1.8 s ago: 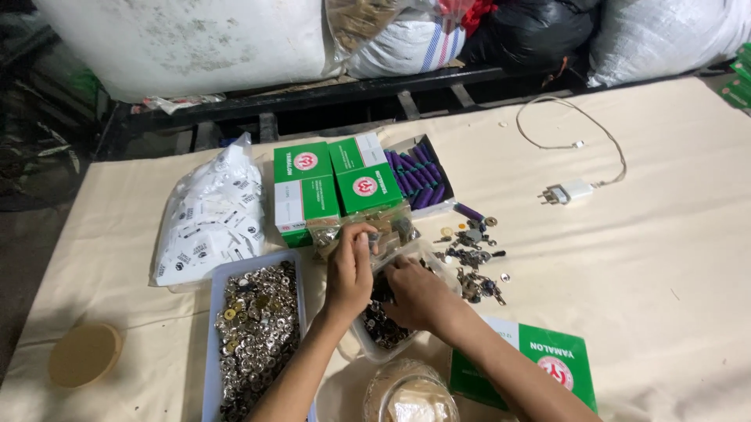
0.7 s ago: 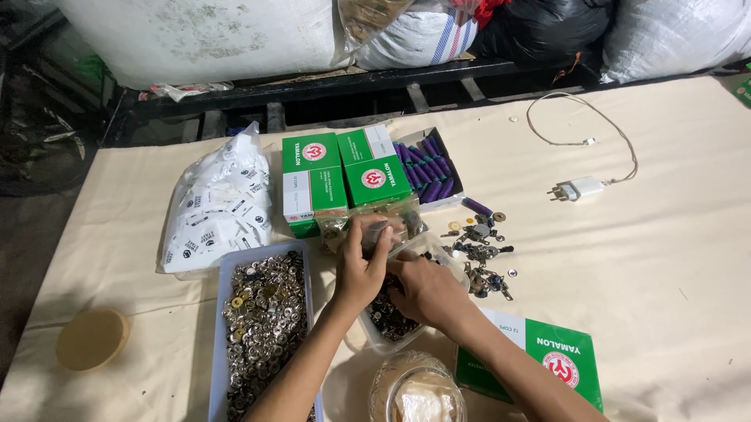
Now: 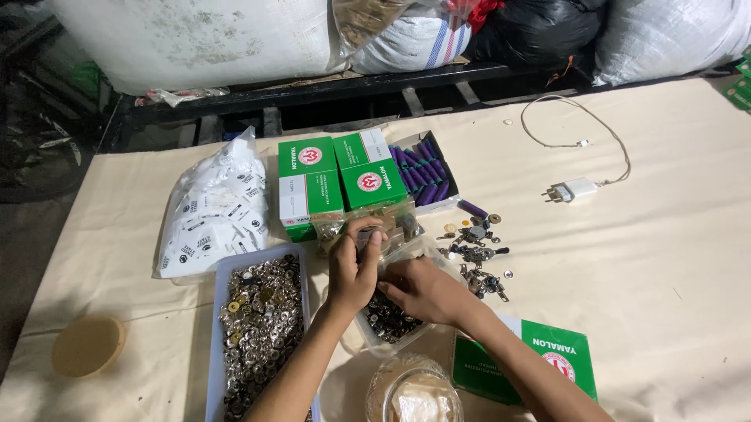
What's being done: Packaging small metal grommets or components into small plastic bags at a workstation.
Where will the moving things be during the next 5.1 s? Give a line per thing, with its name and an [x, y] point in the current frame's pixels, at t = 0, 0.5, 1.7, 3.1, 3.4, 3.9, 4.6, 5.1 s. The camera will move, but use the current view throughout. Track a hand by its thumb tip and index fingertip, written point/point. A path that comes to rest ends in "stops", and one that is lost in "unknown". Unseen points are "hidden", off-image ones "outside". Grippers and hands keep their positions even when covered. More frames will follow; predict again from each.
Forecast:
small clear plastic bag of dark buttons: [368, 240] [367, 234] [380, 242] [384, 240] [385, 240] [382, 250] stops
left hand: [374, 232]/[380, 222] [361, 234]/[373, 213] [369, 232]/[387, 232] [376, 236]/[391, 232] [378, 237]/[394, 231] [407, 247]/[391, 230] [396, 237]/[387, 231] [394, 239]/[386, 239]
right hand: [380, 287]/[382, 289] [377, 293]/[380, 275] [368, 315]/[386, 272] [386, 335]/[385, 325] [404, 310]/[399, 301] [417, 288]/[412, 275] [420, 289]/[421, 291] [410, 295]/[412, 296]

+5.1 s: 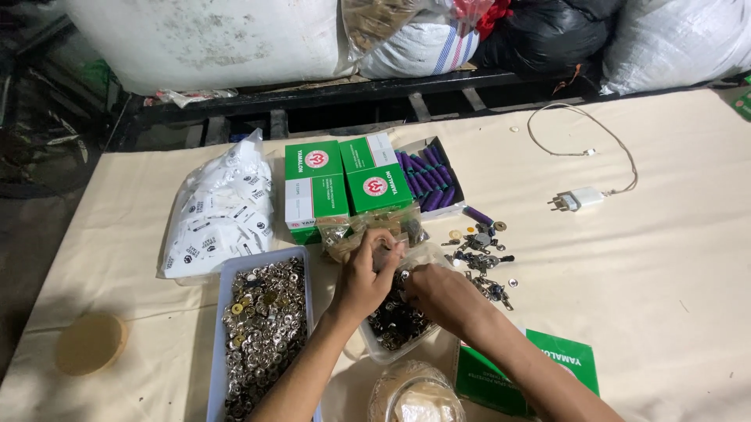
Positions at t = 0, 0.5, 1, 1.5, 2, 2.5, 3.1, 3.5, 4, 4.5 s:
small clear plastic bag of dark buttons: [385, 254] [400, 258] [393, 249] [375, 244] [387, 251] [399, 259] [400, 257] [404, 255] [408, 267] [372, 234]
left hand: [400, 244]/[391, 244] [408, 255]/[408, 245] [405, 254]/[404, 232] [380, 237]/[385, 237] [404, 246]/[392, 244] [406, 264]/[406, 246] [413, 268]/[413, 244] [419, 259]/[420, 249] [413, 251]/[414, 250] [303, 223]/[325, 231]
right hand: [414, 300]/[416, 302] [429, 240]/[426, 240] [423, 230]/[414, 217] [392, 298]/[390, 286] [402, 289]/[401, 278] [426, 249]/[436, 239] [415, 258]/[409, 247] [424, 252]/[427, 247] [425, 255]/[421, 252] [395, 226]/[391, 218]

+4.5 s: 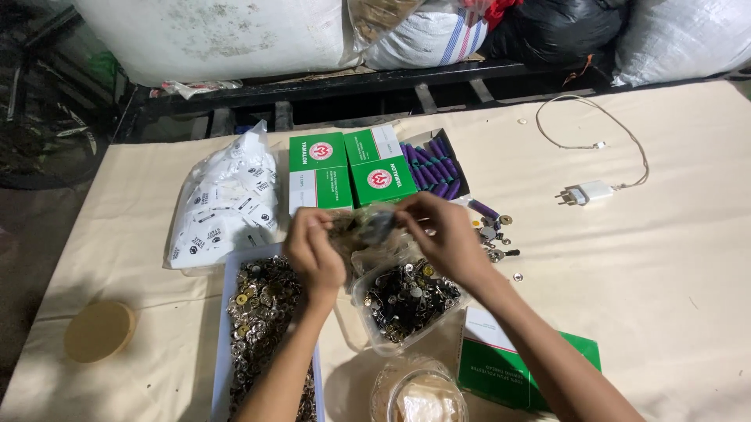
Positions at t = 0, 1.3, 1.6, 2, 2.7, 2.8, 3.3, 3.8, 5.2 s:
small clear plastic bag of dark buttons: [375, 227] [335, 257] stops
small clear zip bag: hidden [420, 384] [424, 345] [428, 310] [433, 271] [441, 271] [491, 276] [494, 267] [467, 252]
left hand: [307, 216]/[329, 225] [433, 289]/[439, 288] [408, 260]/[429, 270] [427, 273]/[424, 286] [436, 270]/[430, 253] [439, 277]/[426, 258] [492, 267]/[496, 258] [500, 261]/[512, 246] [481, 256]/[484, 232]
right hand: [399, 219]/[395, 212] [432, 378]/[447, 376] [438, 343]/[426, 344] [437, 389]/[427, 387] [460, 280]/[452, 281] [469, 274]/[459, 277] [493, 274]/[476, 280] [494, 272]/[503, 264] [520, 259]/[510, 244]

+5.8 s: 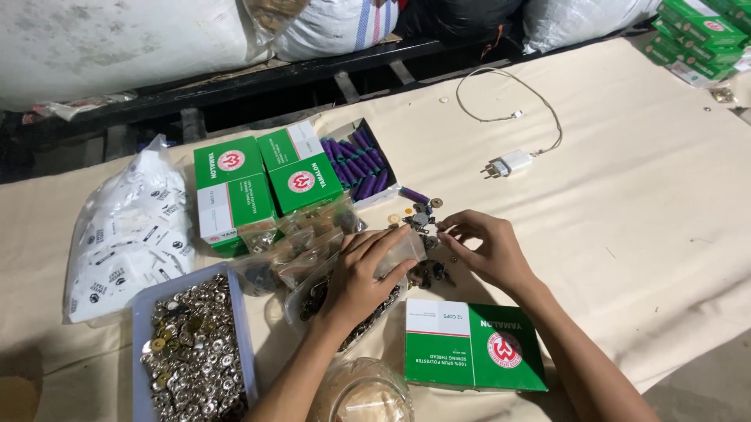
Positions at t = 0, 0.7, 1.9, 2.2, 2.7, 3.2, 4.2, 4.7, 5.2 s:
small clear zip bag: [401, 253] [406, 261] [353, 232] [363, 236] [383, 250] [382, 245] [384, 249] [383, 264] [379, 262]
left hand: [413, 261]/[410, 227] [421, 265]/[419, 236] [341, 228]/[362, 218] [359, 236]/[368, 208] [402, 258]/[389, 219] [399, 253]/[393, 217] [399, 260]/[383, 214] [403, 277]/[394, 237] [393, 272]/[389, 237]
right hand: [440, 241]/[440, 228] [433, 253]/[422, 248] [443, 255]/[432, 240] [445, 251]/[434, 238] [443, 251]/[432, 239] [441, 256]/[433, 243] [436, 243]/[433, 233] [409, 260]/[406, 256] [407, 265]/[394, 254]

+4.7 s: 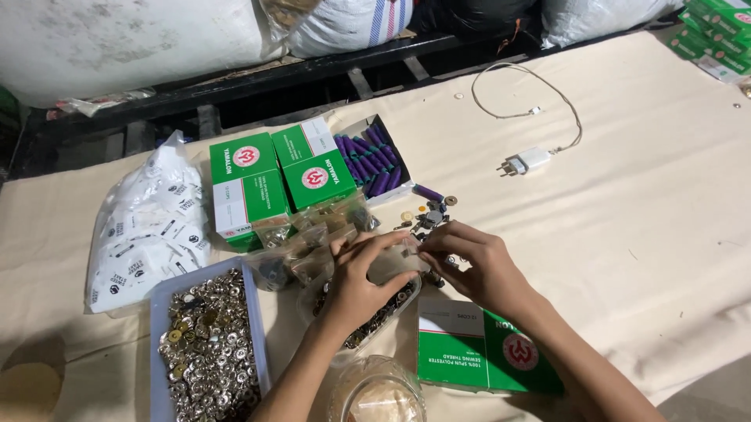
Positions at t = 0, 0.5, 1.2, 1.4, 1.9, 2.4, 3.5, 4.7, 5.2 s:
small clear zip bag: [397, 260] [393, 258] [398, 257] [398, 259] [390, 252] [393, 251] [387, 246] stops
left hand: [416, 274]/[408, 233] [406, 268]/[402, 233] [414, 270]/[406, 231] [414, 274]/[409, 233] [409, 261]/[398, 225] [410, 258]/[398, 222] [406, 256]/[390, 218] [400, 251]/[380, 213] [399, 255]/[379, 213]
right hand: [423, 257]/[420, 253] [421, 262]/[408, 250] [460, 268]/[456, 260] [458, 264]/[453, 257] [436, 243]/[427, 220] [423, 259]/[423, 249] [442, 243]/[435, 239] [423, 245]/[417, 232] [429, 242]/[428, 231]

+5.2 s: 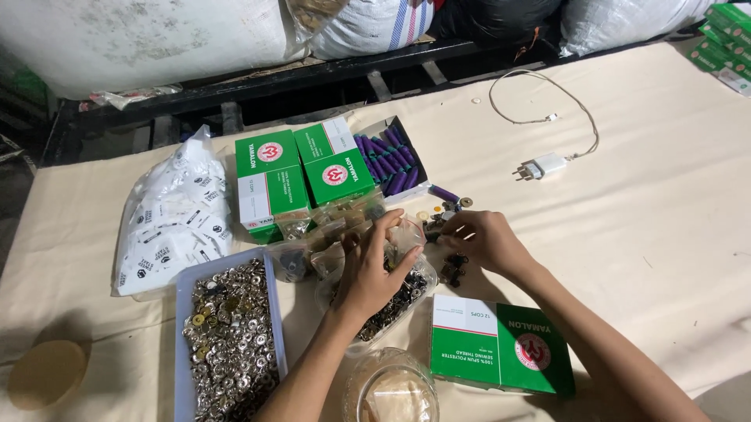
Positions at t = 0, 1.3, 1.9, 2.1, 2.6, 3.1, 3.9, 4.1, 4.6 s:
small clear zip bag: [405, 239] [406, 247] [382, 233] [389, 232] [408, 243] stops
left hand: [419, 251]/[400, 210] [418, 253]/[405, 205] [383, 234]/[392, 212] [389, 239]/[399, 210] [429, 260]/[409, 206] [420, 252]/[400, 208] stops
right hand: [446, 242]/[444, 232] [416, 244]/[415, 233] [430, 228]/[421, 230] [431, 224]/[426, 219] [426, 235]/[426, 224] [463, 226]/[451, 213] [446, 219]/[442, 211] [443, 223]/[441, 214] [435, 236]/[429, 224]

